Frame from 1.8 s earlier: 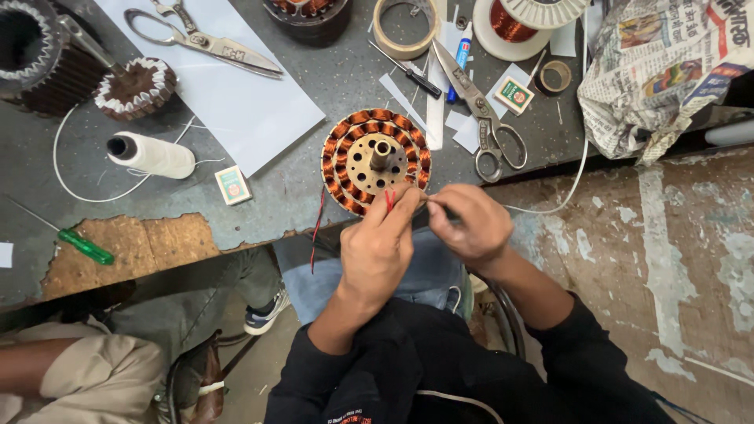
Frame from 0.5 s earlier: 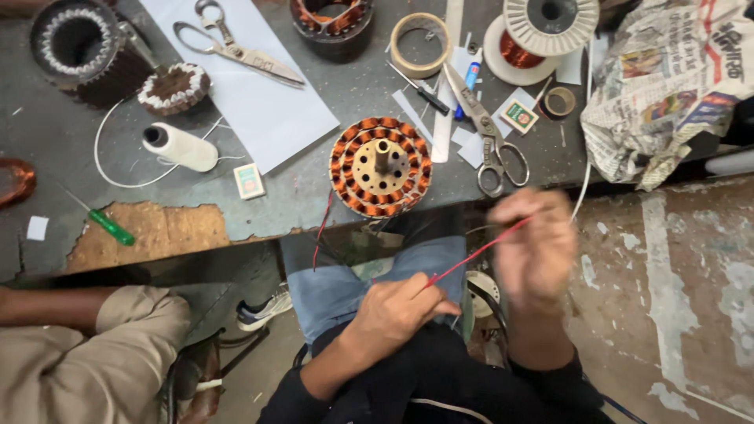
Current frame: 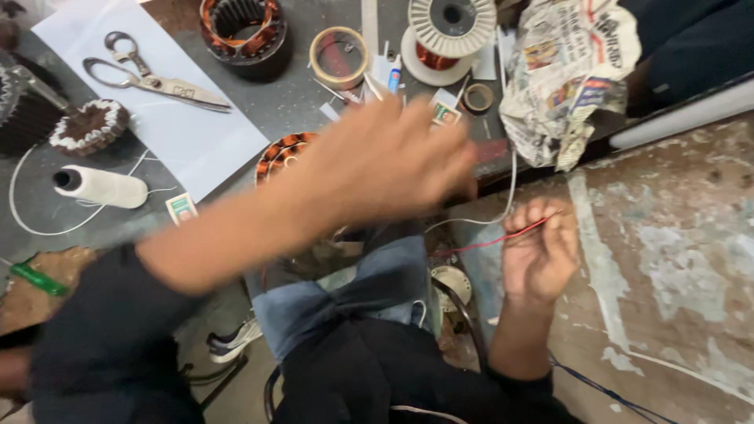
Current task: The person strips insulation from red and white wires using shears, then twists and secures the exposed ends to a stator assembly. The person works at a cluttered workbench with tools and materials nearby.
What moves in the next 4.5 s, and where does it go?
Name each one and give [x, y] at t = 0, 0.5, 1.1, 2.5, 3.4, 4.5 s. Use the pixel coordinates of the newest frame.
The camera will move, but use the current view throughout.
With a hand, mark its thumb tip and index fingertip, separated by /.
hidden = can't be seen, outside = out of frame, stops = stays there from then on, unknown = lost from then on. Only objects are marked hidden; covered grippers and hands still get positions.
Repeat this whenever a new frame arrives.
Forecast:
red lead wire: [501, 239] [442, 245] [360, 254] [362, 182] [366, 188] [365, 189]
red lead wire: [489, 150] [463, 112] stops
left hand: [441, 169]/[437, 152] [463, 263]/[508, 222] [346, 264]/[347, 246] [358, 189]/[354, 175] [360, 197]/[359, 183] [356, 192]/[356, 175]
right hand: [558, 222]/[550, 214] [502, 276]/[500, 268] [403, 200]/[404, 199] [390, 184]/[392, 178] [380, 176]/[379, 173] [372, 186]/[378, 180]

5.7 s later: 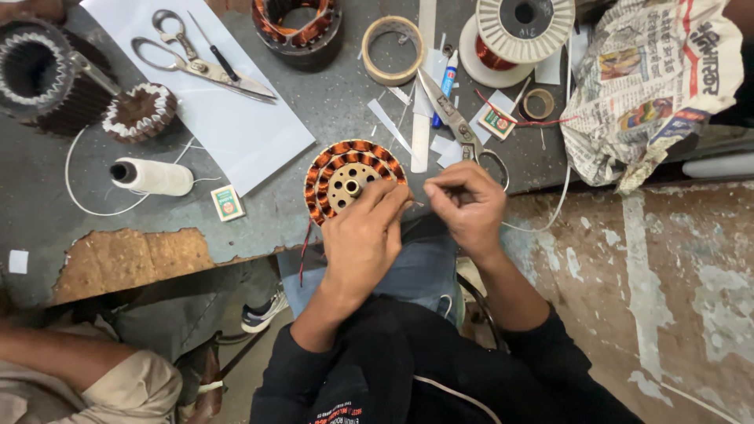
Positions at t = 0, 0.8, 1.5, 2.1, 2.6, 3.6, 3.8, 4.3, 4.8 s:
right hand: [427, 188]/[432, 183] [430, 189]/[435, 184] [425, 196]/[428, 189] [425, 195]/[425, 186] [423, 205]/[428, 195] [429, 209]/[435, 203] [425, 195]/[429, 188] [422, 214]/[428, 205] [434, 201]/[440, 197]

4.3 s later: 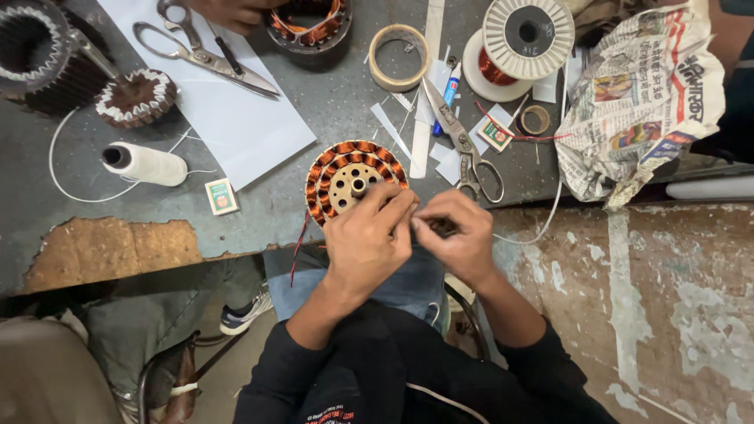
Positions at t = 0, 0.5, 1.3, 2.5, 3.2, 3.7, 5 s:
red lead wire: [413, 212] [417, 203] hidden [323, 250] [325, 252] [330, 248] hidden
left hand: [405, 210]/[410, 198] [404, 209]/[411, 199] [408, 208]/[410, 198] [403, 212]/[416, 195] [403, 213]/[415, 198] [410, 210]/[421, 195] [425, 206]/[423, 194]
right hand: [418, 219]/[425, 211] [430, 208]/[437, 204] [427, 200]/[431, 195] [428, 207]/[435, 199] [420, 221]/[430, 212] [427, 217]/[435, 208] [451, 168]/[452, 140]

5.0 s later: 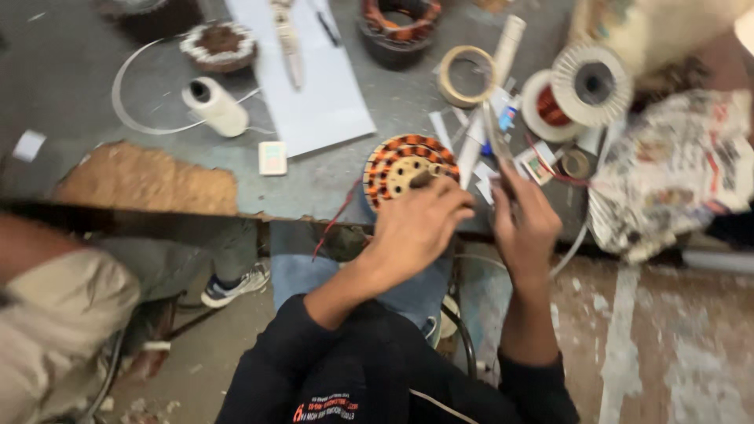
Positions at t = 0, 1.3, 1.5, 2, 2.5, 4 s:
left hand: [469, 214]/[469, 203] [452, 217]/[466, 202] [452, 214]/[463, 204] [457, 214]/[462, 204] [450, 214]/[464, 200] [441, 211]/[451, 201]
right hand: [495, 188]/[505, 161] [476, 212]/[482, 207] [469, 216]/[473, 206] [470, 217]/[485, 209] [472, 209]/[476, 205] [456, 221]/[469, 212]

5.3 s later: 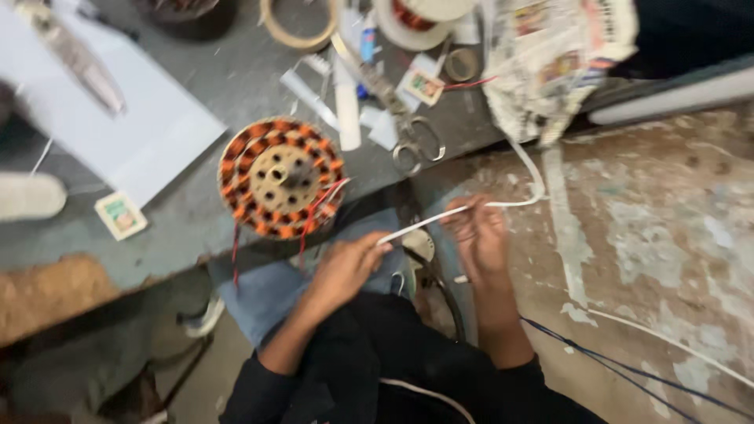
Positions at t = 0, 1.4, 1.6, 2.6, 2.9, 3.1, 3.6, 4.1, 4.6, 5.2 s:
large metal shears: [391, 106] [415, 100] [489, 150] [397, 252] [459, 245] [479, 173] [518, 163] [447, 237] [413, 229] [411, 242]
long white wire sleeve: [501, 205] [436, 215] [428, 205] [481, 201] [480, 202] [499, 186] [440, 186] [487, 200] [487, 198] [478, 196]
short white sleeve pieces: hidden hidden hidden hidden [387, 206] [414, 217] [396, 205] [380, 194] [384, 199] [387, 205]
left hand: [387, 248]/[391, 236] [364, 216]/[375, 206] [372, 217]/[381, 210] [374, 224]/[380, 219] [371, 221]/[377, 217] [397, 220]/[408, 215] [417, 198]/[409, 161] [391, 195]/[392, 185] [395, 201]/[393, 191] [397, 212]/[388, 206]
right hand: [482, 201]/[470, 204] [433, 140]/[445, 87] [451, 207]/[477, 167] [399, 312]/[391, 247] [422, 269]/[433, 235] [450, 213]/[470, 175] [450, 180]/[505, 147] [426, 268]/[435, 245] [402, 284]/[408, 212] [404, 297]/[404, 239]

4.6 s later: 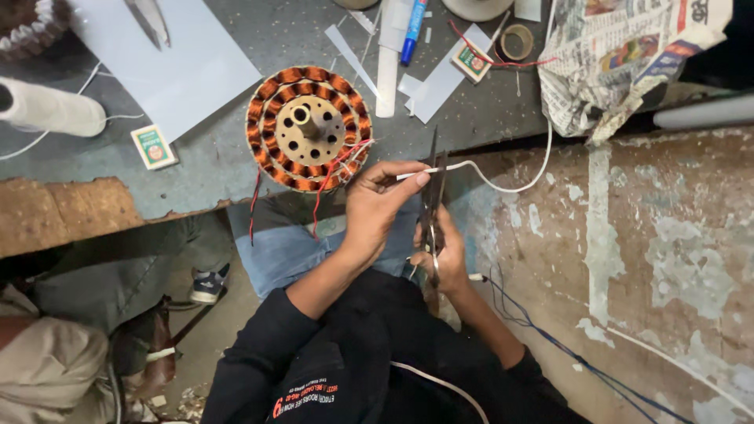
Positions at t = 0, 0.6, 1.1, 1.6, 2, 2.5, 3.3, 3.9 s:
large metal shears: [434, 212] [431, 225] [527, 155] [534, 177] [525, 172] [486, 222] [427, 202] [459, 228]
long white wire sleeve: [518, 190] [509, 186] [514, 170] [513, 180] [532, 152] [514, 187] [509, 188] [503, 182]
short white sleeve pieces: [409, 175] [410, 182] [417, 194] [423, 182] [424, 181] [403, 164] [410, 172] [409, 172]
left hand: [419, 180]/[419, 169] [419, 190]/[411, 184] [422, 202]/[430, 201] [428, 191]/[433, 178] [428, 192]/[433, 179] [409, 169]/[412, 163] [420, 179]/[420, 171] [410, 174]/[412, 174]
right hand: [413, 266]/[432, 196] [412, 280]/[423, 222] [466, 189]/[525, 148] [458, 190]/[528, 161] [453, 189]/[516, 156] [440, 247]/[473, 211] [401, 257]/[412, 215] [429, 255]/[443, 218]

